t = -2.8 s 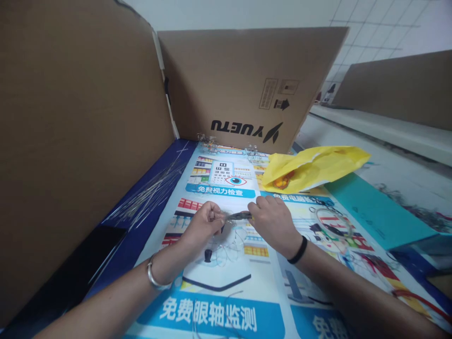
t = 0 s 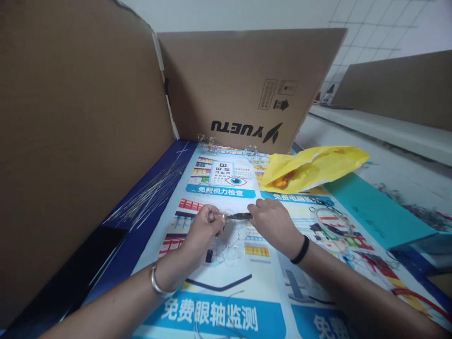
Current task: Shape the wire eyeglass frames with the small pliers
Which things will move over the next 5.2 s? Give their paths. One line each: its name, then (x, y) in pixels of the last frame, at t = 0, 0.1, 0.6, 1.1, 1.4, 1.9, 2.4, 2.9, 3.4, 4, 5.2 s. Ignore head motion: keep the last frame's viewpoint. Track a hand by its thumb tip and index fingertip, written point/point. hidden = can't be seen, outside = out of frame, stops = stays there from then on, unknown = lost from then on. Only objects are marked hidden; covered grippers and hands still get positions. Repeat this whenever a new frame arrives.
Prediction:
small pliers with yellow handles: (244, 217) (244, 217) (245, 216) (244, 215) (244, 215) (249, 209) (245, 213) stops
right hand: (252, 217)/(254, 215) (253, 217)/(254, 215) (252, 215)/(253, 212) (254, 211)/(252, 209) (253, 211)/(252, 211) (254, 211)/(253, 207) (249, 211)/(251, 208) (247, 211)/(251, 209) (251, 213)/(248, 210) (247, 209)/(250, 207) (246, 210)/(250, 213)

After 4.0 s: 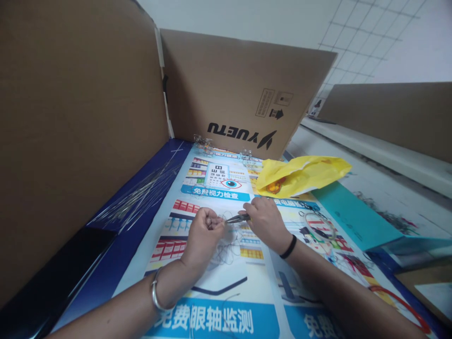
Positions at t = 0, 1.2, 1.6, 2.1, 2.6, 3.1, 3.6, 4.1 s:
left hand: (226, 221)/(216, 218) (225, 224)/(217, 218) (225, 223)/(217, 219) (223, 219)/(214, 217) (221, 214)/(212, 214) (222, 215)/(214, 214) (228, 218)/(219, 218) (230, 222)/(224, 221)
right hand: (244, 212)/(246, 210) (242, 213)/(246, 216) (243, 213)/(246, 215) (250, 215)/(246, 213) (237, 218)/(239, 220) (237, 220)/(237, 216) (234, 222)/(233, 221) (233, 218)/(236, 223)

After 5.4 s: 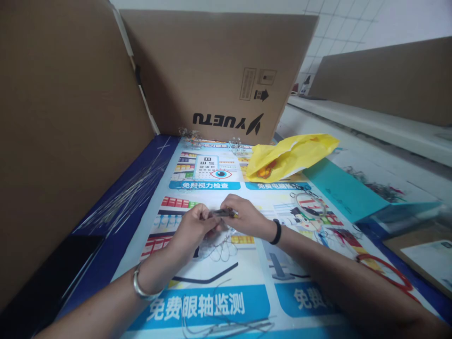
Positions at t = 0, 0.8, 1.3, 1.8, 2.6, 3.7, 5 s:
small pliers with yellow handles: (227, 213) (227, 212) (229, 209) (227, 213) (226, 214) (220, 218) (217, 221)
thin looped wire frame: (218, 243) (217, 234) (218, 233) (218, 237) (216, 238) (216, 242) (214, 245)
left hand: (223, 217)/(205, 218) (215, 210)/(203, 210) (211, 209)/(212, 206) (209, 208)/(209, 213) (209, 210)/(215, 207) (204, 216)/(207, 217) (211, 218)/(209, 222)
right hand: (224, 216)/(224, 216) (220, 216)/(224, 221) (223, 217)/(224, 219) (222, 217)/(222, 222) (221, 218)/(219, 223) (223, 223)/(220, 227) (219, 225)/(217, 225)

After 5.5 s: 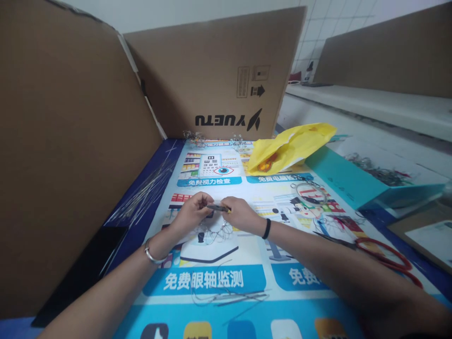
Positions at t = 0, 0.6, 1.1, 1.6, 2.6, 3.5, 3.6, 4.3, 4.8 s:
small pliers with yellow handles: (223, 209) (227, 207) (229, 203) stops
thin looped wire frame: (219, 227) (218, 227) (217, 219) (217, 223) (219, 220) (218, 216) (218, 217) (218, 220) (218, 220)
left hand: (212, 209)/(212, 203) (215, 212)/(211, 209) (209, 205)/(206, 203) (211, 202)/(208, 205) (210, 198)/(209, 200) (207, 195)/(206, 196) (207, 195)/(206, 196) (210, 198)/(209, 199) (211, 199)/(209, 200)
right hand: (223, 212)/(223, 214) (221, 210)/(224, 212) (235, 203)/(234, 200) (235, 198)/(235, 198) (234, 197)/(234, 196) (231, 202)/(232, 199) stops

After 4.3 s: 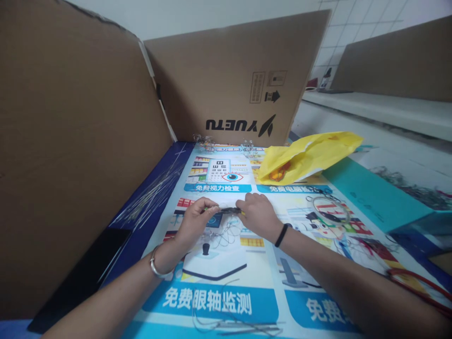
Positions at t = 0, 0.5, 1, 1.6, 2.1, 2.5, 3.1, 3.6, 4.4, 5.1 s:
left hand: (218, 207)/(217, 208) (219, 209)/(217, 209) (219, 209)/(218, 209) (220, 213)/(218, 210) (220, 211)/(217, 210) (222, 214)/(215, 211) (221, 218)/(215, 212) (221, 217)/(215, 213) (221, 218)/(215, 212) (223, 214)/(215, 210)

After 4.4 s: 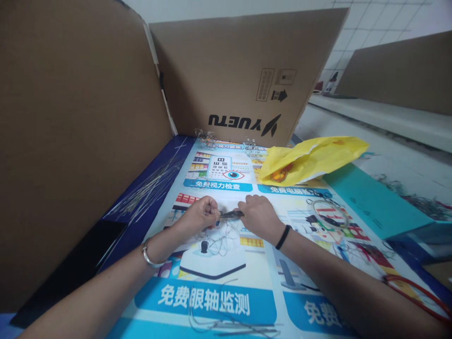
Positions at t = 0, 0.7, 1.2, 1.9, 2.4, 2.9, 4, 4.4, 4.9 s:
small pliers with yellow handles: (237, 214) (242, 207) (243, 208) (238, 209) (238, 208) (236, 210) (243, 199) stops
thin looped wire frame: (223, 235) (222, 234) (222, 236) (223, 231) (223, 231) (223, 231) (221, 219) (221, 220) (223, 225)
left hand: (222, 216)/(216, 210) (224, 213)/(216, 208) (224, 215)/(217, 209) (219, 211)/(214, 207) (219, 212)/(215, 208) (218, 213)/(215, 208) (204, 195)/(205, 197) (209, 205)/(211, 198) (213, 207)/(214, 210)
right hand: (241, 213)/(242, 211) (243, 207)/(242, 207) (242, 207)/(242, 209) (244, 211)/(244, 207) (244, 210)/(243, 206) (243, 206)/(244, 206) (241, 202)/(246, 199) stops

